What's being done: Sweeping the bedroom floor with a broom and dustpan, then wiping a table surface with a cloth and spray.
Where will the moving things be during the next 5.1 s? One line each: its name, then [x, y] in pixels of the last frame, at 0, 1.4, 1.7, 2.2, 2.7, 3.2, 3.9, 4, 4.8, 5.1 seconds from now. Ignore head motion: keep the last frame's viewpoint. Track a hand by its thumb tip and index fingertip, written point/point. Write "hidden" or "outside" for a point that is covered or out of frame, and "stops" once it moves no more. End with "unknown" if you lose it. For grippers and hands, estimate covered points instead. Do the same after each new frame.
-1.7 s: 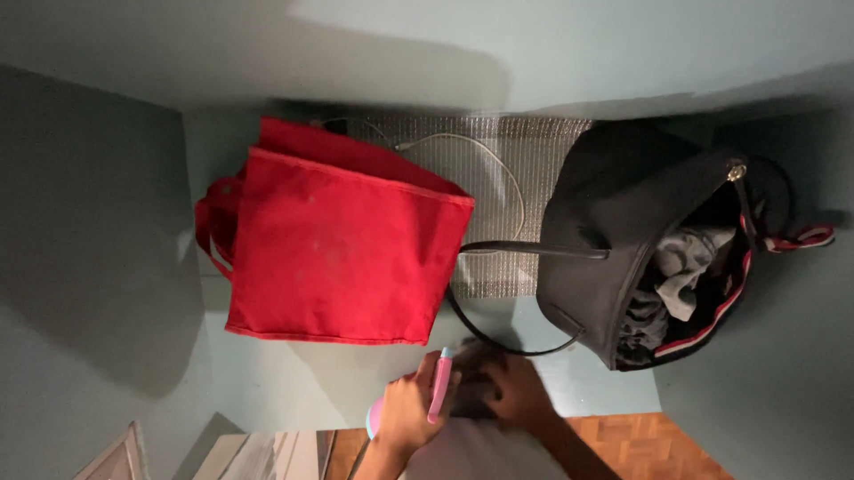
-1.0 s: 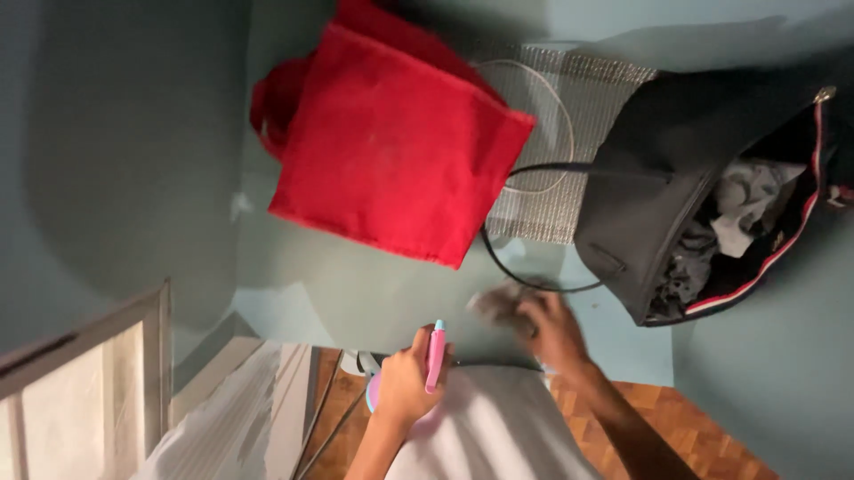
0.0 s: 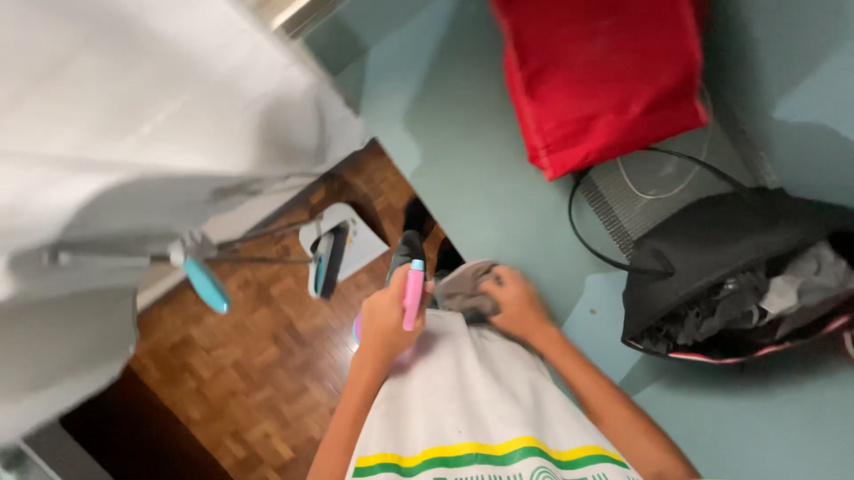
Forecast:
pink spray bottle: [398, 319] [391, 316] [413, 214] [437, 130] [436, 228] stops
grey cloth: [464, 289] [538, 249] [485, 157] [496, 166] [501, 183] stops
white and teal broom with metal handle: [233, 260] [233, 260] [233, 260] [233, 260] [233, 260] [249, 232] [238, 250] [226, 261] [246, 339] [262, 371]
white dustpan with long teal-grip handle: [347, 244] [347, 244] [347, 244] [347, 244] [347, 244] [325, 263] [329, 284] [334, 297] [330, 361] [336, 384]
left hand: [431, 289]/[415, 274] [423, 303]/[413, 287] [439, 205]/[422, 177] [462, 116]/[428, 100] [280, 275]/[262, 275] [207, 256]/[215, 262] [238, 337]/[247, 338] [245, 370]/[263, 369] [255, 479]/[260, 479] [244, 478]/[242, 479]
right hand: [491, 313]/[486, 289] [530, 269]/[553, 259] [478, 193]/[497, 171] [492, 214]/[502, 188] [362, 276]/[367, 276] [86, 302]/[67, 307] [109, 317]/[90, 293] [105, 331]/[93, 308] [213, 403]/[212, 391] [213, 444]/[215, 431]

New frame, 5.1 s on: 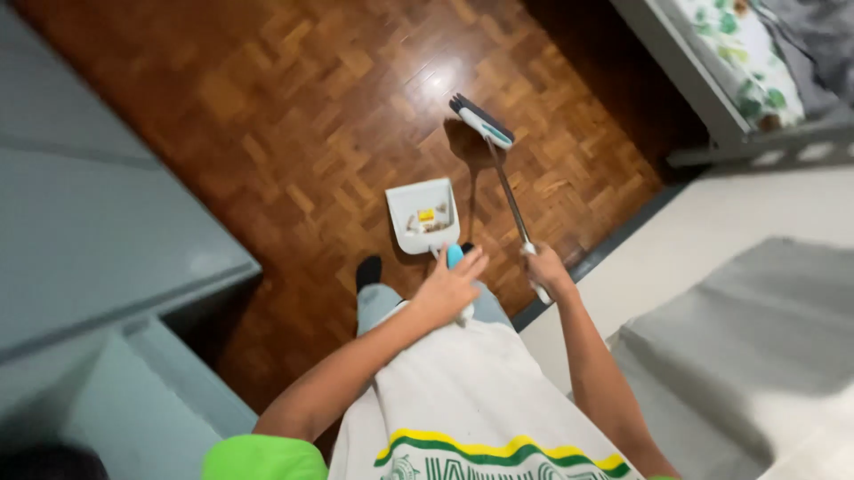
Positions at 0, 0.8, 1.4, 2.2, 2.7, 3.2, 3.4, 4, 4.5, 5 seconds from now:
white and teal broom with metal handle: [510, 193] [492, 259] [442, 221] [336, 151] [384, 179] [293, 109] [265, 98] [363, 147] [347, 129] outside
white dustpan with long teal-grip handle: [423, 217] [414, 227] [413, 230] [353, 228] [327, 219] [324, 210] [305, 181] [294, 152] [298, 143] [262, 63]
left hand: [467, 291]/[468, 291] [461, 272]/[453, 239] [446, 268]/[438, 273] [317, 237]/[332, 247] [262, 192]/[292, 206] [269, 189]/[293, 208] [248, 157]/[269, 181] [210, 94]/[225, 122] [196, 88]/[210, 111] outside
right hand: [519, 255]/[521, 257] [527, 307]/[528, 302] [481, 272]/[488, 282] [369, 188]/[370, 178] [402, 148]/[401, 133] [308, 88]/[311, 81] [282, 98]/[285, 91] [346, 129]/[354, 128] [348, 122]/[351, 127] outside

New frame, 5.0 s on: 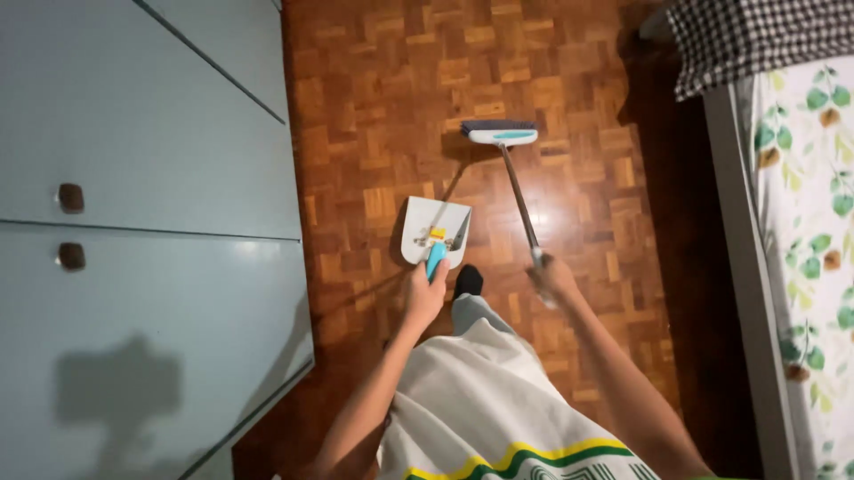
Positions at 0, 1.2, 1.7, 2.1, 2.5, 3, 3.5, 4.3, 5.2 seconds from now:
white and teal broom with metal handle: [522, 207] [495, 215] [504, 100] [482, 2] [450, 51] [459, 11] outside outside outside
white dustpan with long teal-grip handle: [435, 233] [439, 127] [408, 58] [404, 14] outside outside outside outside outside
left hand: [442, 259]/[437, 278] [434, 149]/[428, 165] [413, 79]/[410, 99] [418, 23]/[417, 46] outside/[415, 27] outside outside outside outside
right hand: [523, 279]/[533, 279] [538, 292]/[526, 296] [530, 173]/[533, 177] [522, 49]/[528, 64] [486, 93]/[494, 90] [495, 38]/[492, 43] outside outside outside

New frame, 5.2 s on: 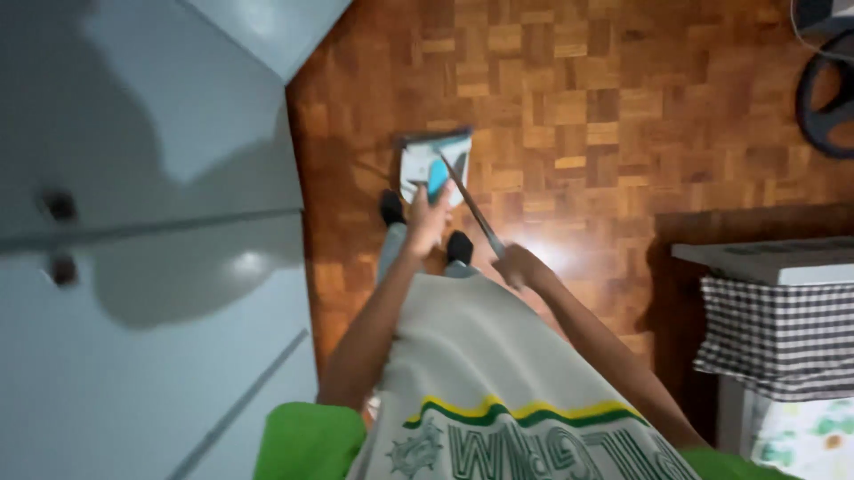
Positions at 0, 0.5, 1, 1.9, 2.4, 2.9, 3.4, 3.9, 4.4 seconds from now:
white and teal broom with metal handle: [471, 205] [441, 195] [489, 71] [523, 6] outside outside outside outside outside
white dustpan with long teal-grip handle: [435, 168] [404, 133] [401, 72] outside outside outside outside outside outside
left hand: [447, 186]/[433, 194] [425, 171]/[414, 180] [419, 101]/[408, 112] outside outside outside outside outside outside
right hand: [494, 268]/[503, 274] [483, 260]/[480, 271] [502, 160]/[508, 173] [517, 58]/[520, 74] outside outside outside outside outside

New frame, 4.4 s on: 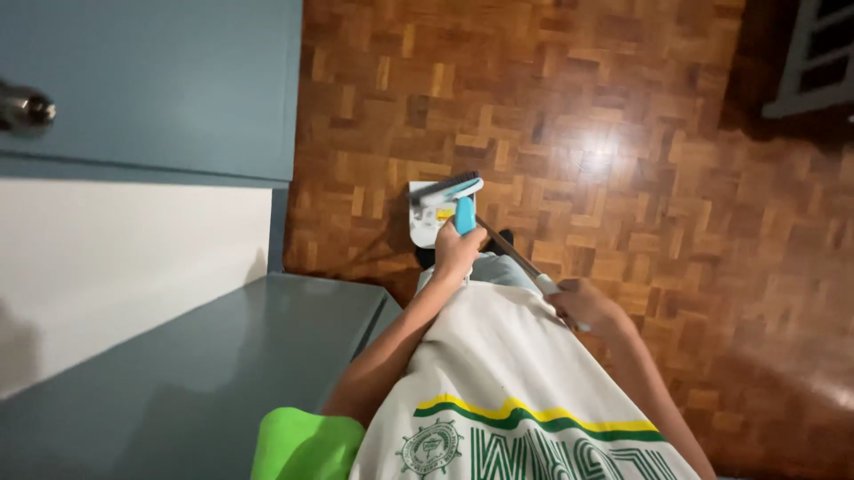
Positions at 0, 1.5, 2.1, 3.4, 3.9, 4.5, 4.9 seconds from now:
white and teal broom with metal handle: [506, 247] [656, 282] [621, 242] [787, 280] [785, 263] outside outside
white dustpan with long teal-grip handle: [440, 215] [687, 176] [682, 154] outside outside outside outside
left hand: [483, 232]/[474, 231] [668, 222]/[658, 211] [674, 226]/[658, 213] [844, 261]/[823, 241] outside outside outside
right hand: [551, 300]/[552, 300] [606, 304]/[594, 311] [595, 289]/[581, 301] [738, 308]/[725, 309] [772, 308]/[746, 312] outside/[841, 284] outside

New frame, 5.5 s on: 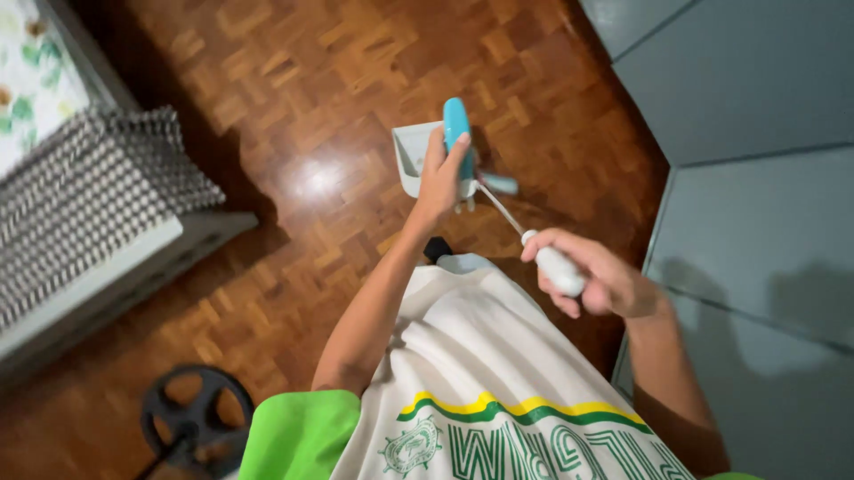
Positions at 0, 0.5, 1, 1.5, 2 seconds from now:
white and teal broom with metal handle: [503, 211] [625, 136] [675, 17] outside outside
white dustpan with long teal-grip handle: [424, 160] [550, 86] [585, 39] outside outside
left hand: [461, 138]/[459, 130] [647, 69]/[645, 2] outside [652, 53]/outside outside
right hand: [573, 278]/[532, 252] [659, 100]/[649, 128] [754, 54]/[752, 34] outside outside

